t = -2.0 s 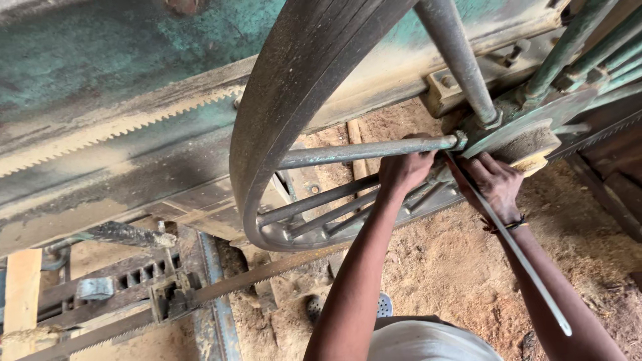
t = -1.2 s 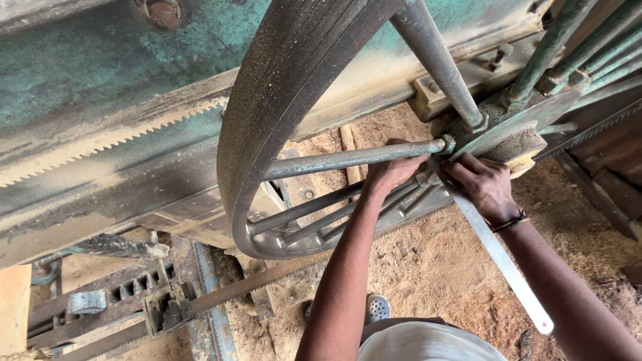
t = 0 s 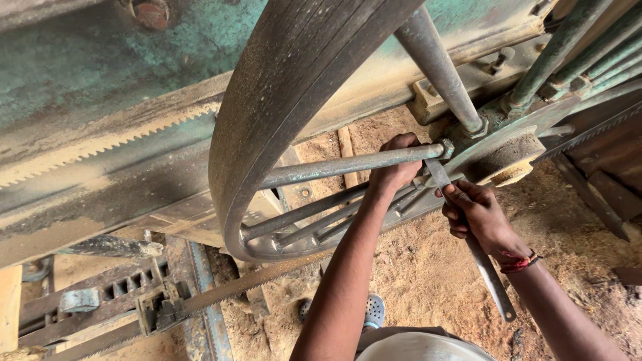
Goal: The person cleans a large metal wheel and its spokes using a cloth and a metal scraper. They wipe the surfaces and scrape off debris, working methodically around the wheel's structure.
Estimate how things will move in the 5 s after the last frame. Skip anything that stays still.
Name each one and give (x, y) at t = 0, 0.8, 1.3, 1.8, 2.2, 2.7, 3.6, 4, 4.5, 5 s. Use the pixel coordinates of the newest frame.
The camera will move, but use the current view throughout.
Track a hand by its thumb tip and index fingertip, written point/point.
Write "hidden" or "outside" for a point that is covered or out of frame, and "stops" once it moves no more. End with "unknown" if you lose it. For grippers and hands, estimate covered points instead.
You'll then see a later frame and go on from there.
long steel ruler used as scraper: (471, 241) (470, 235) (478, 238) (475, 235) (476, 238) (474, 239) (471, 233) (464, 239) (522, 261) (594, 211)
left hand: (420, 150)/(413, 155) (424, 151)/(420, 154) (437, 152)/(430, 157) (424, 160)/(423, 155) (426, 163)/(418, 157) (431, 160)/(424, 148) (423, 156)/(415, 146) (420, 156)/(413, 147) (413, 154)/(418, 149) (421, 158)/(421, 155)
right hand: (451, 188)/(442, 200) (452, 187)/(445, 195) (460, 190)/(451, 200) (459, 191)/(453, 204) (458, 191)/(453, 203) (455, 194)/(446, 203) (451, 182)/(441, 193) (443, 184)/(434, 194) (490, 207)/(470, 186) (533, 186)/(531, 159)

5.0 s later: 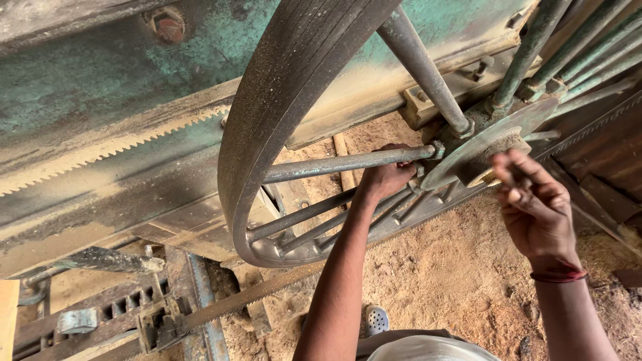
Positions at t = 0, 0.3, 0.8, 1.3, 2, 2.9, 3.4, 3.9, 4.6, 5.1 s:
long steel ruler used as scraper: (577, 206) (548, 206) (535, 184) (530, 178) (538, 202) (532, 221) (570, 139) (566, 137) (562, 129) (561, 133)
left hand: (416, 168)/(416, 165) (413, 171)/(414, 168) (414, 170)/(422, 164) (408, 174)/(409, 161) (407, 175)/(411, 164) (406, 178)/(406, 165) stops
right hand: (521, 186)/(517, 161) (503, 168)/(490, 162) (470, 148)/(458, 147) (484, 150)/(470, 150) (489, 162)/(488, 153) (470, 146)/(469, 145) (478, 129)/(476, 129) (476, 131)/(473, 129) (477, 129)/(476, 132) (471, 125)/(471, 128)

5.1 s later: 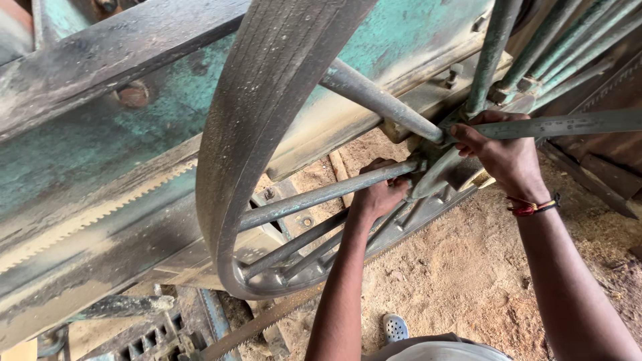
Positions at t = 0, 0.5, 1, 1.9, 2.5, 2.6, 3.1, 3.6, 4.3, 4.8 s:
long steel ruler used as scraper: (552, 126) (547, 155) (540, 160) (517, 150) (516, 148) (517, 149) (540, 182) (534, 209) (537, 204) (541, 194)
left hand: (407, 187)/(405, 179) (412, 185)/(407, 171) (407, 184)/(409, 172) (406, 178)/(411, 165) (408, 177)/(410, 165) (409, 176)/(410, 167) (410, 172)/(405, 162) (413, 175)/(418, 164) (411, 176)/(414, 161) (413, 177)/(405, 166)
right hand: (460, 128)/(460, 130) (456, 133)/(458, 138) (453, 138)/(455, 140) (453, 131)/(458, 133) (452, 130)/(457, 130) (454, 130)/(458, 130) (453, 150)/(464, 148) (459, 156)/(450, 151) (447, 153)/(440, 147) (459, 144)/(462, 155)

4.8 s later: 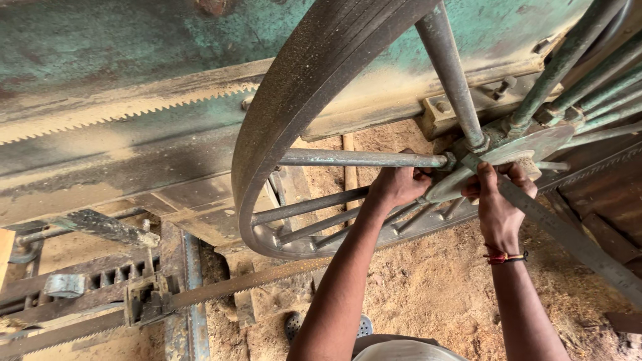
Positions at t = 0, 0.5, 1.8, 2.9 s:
long steel ruler used as scraper: (554, 227) (549, 227) (553, 213) (547, 234)
left hand: (428, 183)/(422, 172) (425, 187)/(430, 173) (428, 186)/(427, 173) (421, 158)/(423, 154)
right hand: (486, 161)/(485, 172) (482, 161)/(480, 167) (489, 156)/(489, 165) (463, 150)/(466, 159)

